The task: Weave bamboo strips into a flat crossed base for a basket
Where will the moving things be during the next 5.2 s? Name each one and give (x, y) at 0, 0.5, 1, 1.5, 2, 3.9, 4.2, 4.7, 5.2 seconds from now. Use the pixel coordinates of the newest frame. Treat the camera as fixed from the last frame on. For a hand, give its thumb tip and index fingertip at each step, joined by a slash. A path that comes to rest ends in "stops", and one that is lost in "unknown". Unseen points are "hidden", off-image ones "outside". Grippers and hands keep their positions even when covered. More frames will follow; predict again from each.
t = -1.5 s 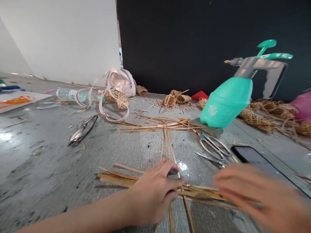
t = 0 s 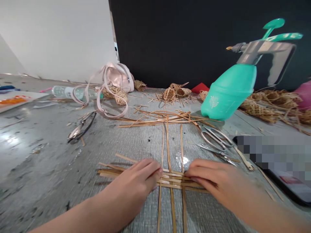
left hand: (149, 183)/(166, 177) (148, 183)/(163, 180) (148, 183)/(165, 180) (151, 185)/(165, 183) (153, 186)/(165, 187) (154, 184)/(166, 183) (154, 186)/(167, 184) (153, 184)/(167, 186) (153, 185)/(167, 184)
right hand: (198, 176)/(185, 182) (200, 173)/(184, 177) (189, 174)/(183, 175) (189, 176)/(184, 184) (187, 188)/(187, 199) (182, 170)/(175, 172) (185, 173)/(179, 176) (191, 177)/(184, 181) (189, 180)/(181, 182)

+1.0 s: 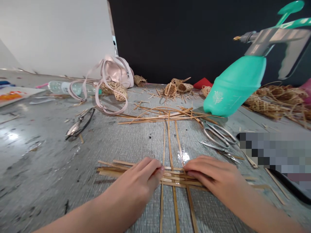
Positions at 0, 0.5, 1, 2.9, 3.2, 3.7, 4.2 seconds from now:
left hand: (149, 181)/(167, 178) (152, 183)/(166, 181) (154, 184)/(167, 185) (156, 182)/(167, 181) (156, 184)/(168, 182) (154, 182)/(168, 185) (154, 183)/(169, 182)
right hand: (192, 172)/(185, 173) (192, 174)/(186, 181) (191, 187)/(189, 198) (184, 168)/(177, 170) (188, 171)/(181, 174) (194, 175)/(186, 179) (191, 179)/(183, 180)

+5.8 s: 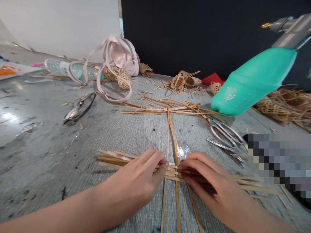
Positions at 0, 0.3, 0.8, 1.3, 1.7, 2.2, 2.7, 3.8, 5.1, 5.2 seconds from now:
woven bamboo strip base: (175, 172) (175, 172) (175, 172) (176, 173) (166, 173) (169, 174) (170, 175) (173, 172) stops
thin bamboo strip: (184, 172) (185, 173) (184, 172) (183, 173) (174, 174) (176, 176) stops
thin bamboo strip: hidden hidden hidden hidden hidden hidden (215, 98) (203, 170) (204, 160) (209, 162)
right hand: (190, 177)/(180, 172) (195, 181)/(183, 165) (188, 181)/(182, 170) (188, 181)/(181, 174) (179, 180)/(170, 171) unknown

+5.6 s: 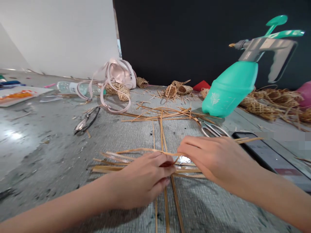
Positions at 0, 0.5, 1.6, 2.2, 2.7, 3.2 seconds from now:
thin bamboo strip: (190, 152) (197, 179) hidden (225, 194) (233, 207) (233, 212)
right hand: (194, 155)/(188, 162) (222, 173)/(202, 174) unknown

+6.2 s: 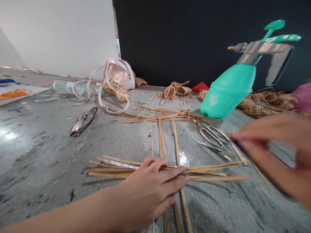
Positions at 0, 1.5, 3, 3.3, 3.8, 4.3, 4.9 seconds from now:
left hand: (179, 201)/(191, 184) (165, 204)/(175, 181) (165, 204)/(176, 181) (165, 204)/(176, 180) (167, 204)/(176, 180) (165, 202)/(175, 181) (165, 202)/(176, 180)
right hand: (227, 156)/(217, 153) (188, 182)/(179, 170) (198, 196)/(183, 199) (186, 183)/(178, 171) (185, 182)/(176, 172) (186, 179)/(180, 173) (188, 182)/(177, 181)

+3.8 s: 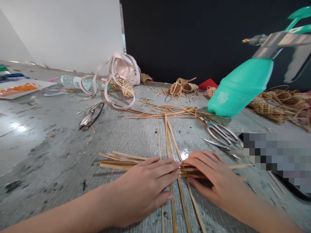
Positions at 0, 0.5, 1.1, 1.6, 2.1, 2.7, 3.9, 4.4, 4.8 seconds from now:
thin bamboo strip: (184, 170) (185, 172) (186, 173) (185, 170) (185, 167) (184, 166) (182, 166) stops
left hand: (175, 197)/(184, 175) (174, 196)/(183, 176) (173, 195)/(183, 175) (173, 195)/(185, 177) (178, 199)/(183, 174) (178, 198)/(184, 173) (178, 197)/(183, 178) (178, 195)/(182, 185) (178, 197)/(183, 181)
right hand: (192, 177)/(183, 168) (194, 174)/(187, 169) (196, 178)/(184, 176) (197, 172)/(188, 171) (202, 176)/(188, 173) (205, 180)/(191, 173) (207, 180)/(188, 175) (199, 175)/(185, 174) (206, 181)/(188, 177)

